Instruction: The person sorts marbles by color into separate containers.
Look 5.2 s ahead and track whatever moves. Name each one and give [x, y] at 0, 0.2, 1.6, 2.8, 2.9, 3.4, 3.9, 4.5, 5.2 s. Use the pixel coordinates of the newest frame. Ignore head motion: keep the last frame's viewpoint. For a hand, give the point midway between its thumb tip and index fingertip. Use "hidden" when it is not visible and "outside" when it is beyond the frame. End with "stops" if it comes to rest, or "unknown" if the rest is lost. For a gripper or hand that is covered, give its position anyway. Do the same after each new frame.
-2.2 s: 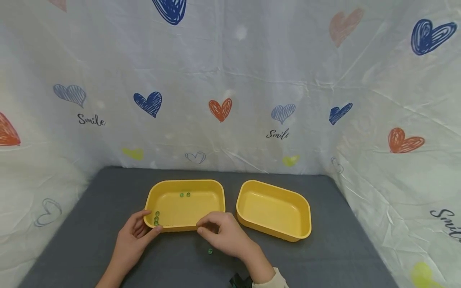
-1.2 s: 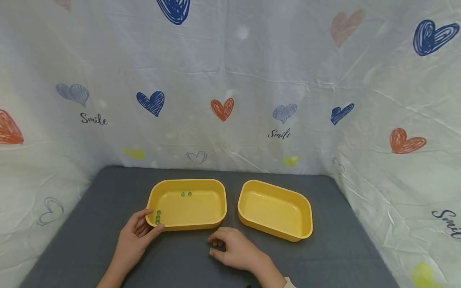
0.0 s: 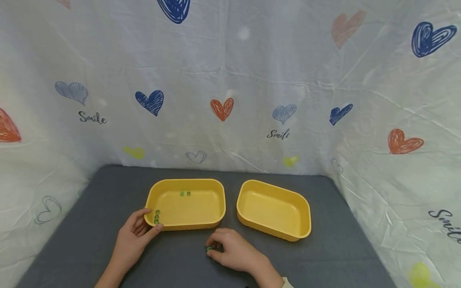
green glass marble: [209, 249] [207, 247] [210, 209] hidden hidden [166, 222] stops
right hand: [203, 252] [203, 251] [205, 210] [202, 209] [203, 209] [203, 209] [203, 208] [232, 205] [295, 214]

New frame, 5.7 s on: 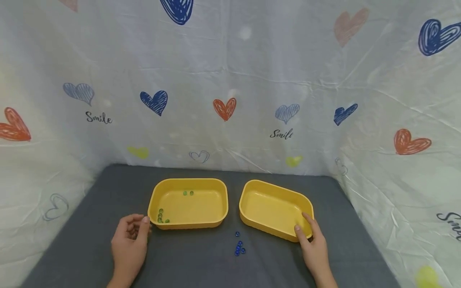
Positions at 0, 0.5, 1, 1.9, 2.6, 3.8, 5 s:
blue glass marble: [237, 253] [237, 253] [237, 252] [239, 251] [261, 219] [269, 220] hidden
left hand: [146, 217] [226, 251] [240, 257] [241, 254] [263, 221] [265, 210] [251, 232]

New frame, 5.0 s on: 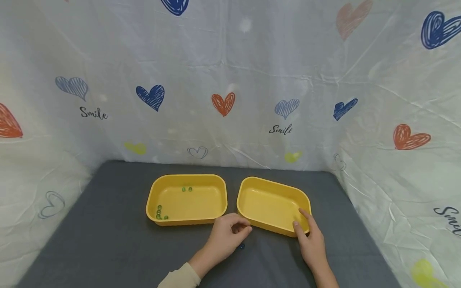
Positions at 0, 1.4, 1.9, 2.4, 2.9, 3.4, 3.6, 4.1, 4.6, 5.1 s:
blue glass marble: hidden [237, 229] [240, 230] [248, 226] [256, 208] [259, 204] [258, 205] [263, 220] hidden hidden
left hand: [251, 229] [239, 231] [240, 232] [250, 229] [256, 210] [258, 206] [258, 206] unknown

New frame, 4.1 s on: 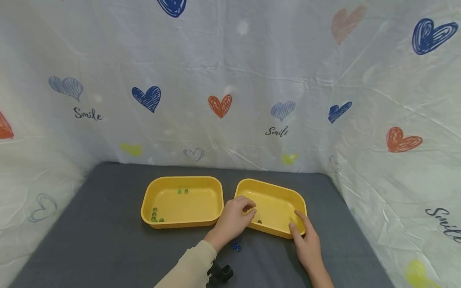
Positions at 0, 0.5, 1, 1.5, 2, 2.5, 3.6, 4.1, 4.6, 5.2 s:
blue glass marble: [234, 246] [234, 246] [234, 246] [234, 246] [234, 246] [234, 245] [236, 243] [244, 235] [255, 211] [258, 206]

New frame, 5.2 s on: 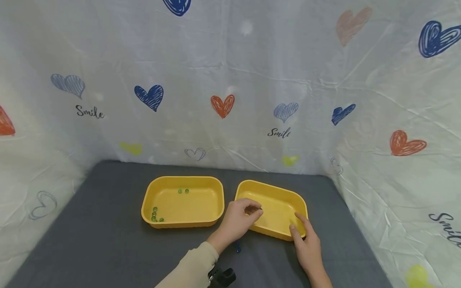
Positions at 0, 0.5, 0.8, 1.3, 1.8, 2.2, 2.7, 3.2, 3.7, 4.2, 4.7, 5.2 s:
blue glass marble: [261, 209] [276, 201] stops
blue glass marble: [237, 243] [237, 243] [237, 243] [237, 243] [237, 243] [237, 243] [237, 243] [237, 243] [238, 243] [237, 242] [244, 238] [247, 217]
left hand: [261, 210] [260, 209] [260, 210] [259, 210] [254, 225] [244, 239] [238, 245] [238, 247] [239, 246] [238, 244] [246, 241] [248, 220]

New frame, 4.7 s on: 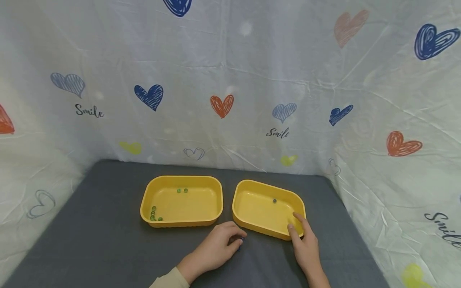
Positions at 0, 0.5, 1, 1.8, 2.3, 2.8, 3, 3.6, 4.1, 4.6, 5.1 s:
blue glass marble: [243, 238] [245, 217] [255, 207] [266, 220] [272, 228] hidden hidden hidden hidden hidden hidden
left hand: [244, 240] [247, 219] [254, 209] [256, 206] [255, 206] [255, 208] [253, 212] [246, 241] [241, 249] stops

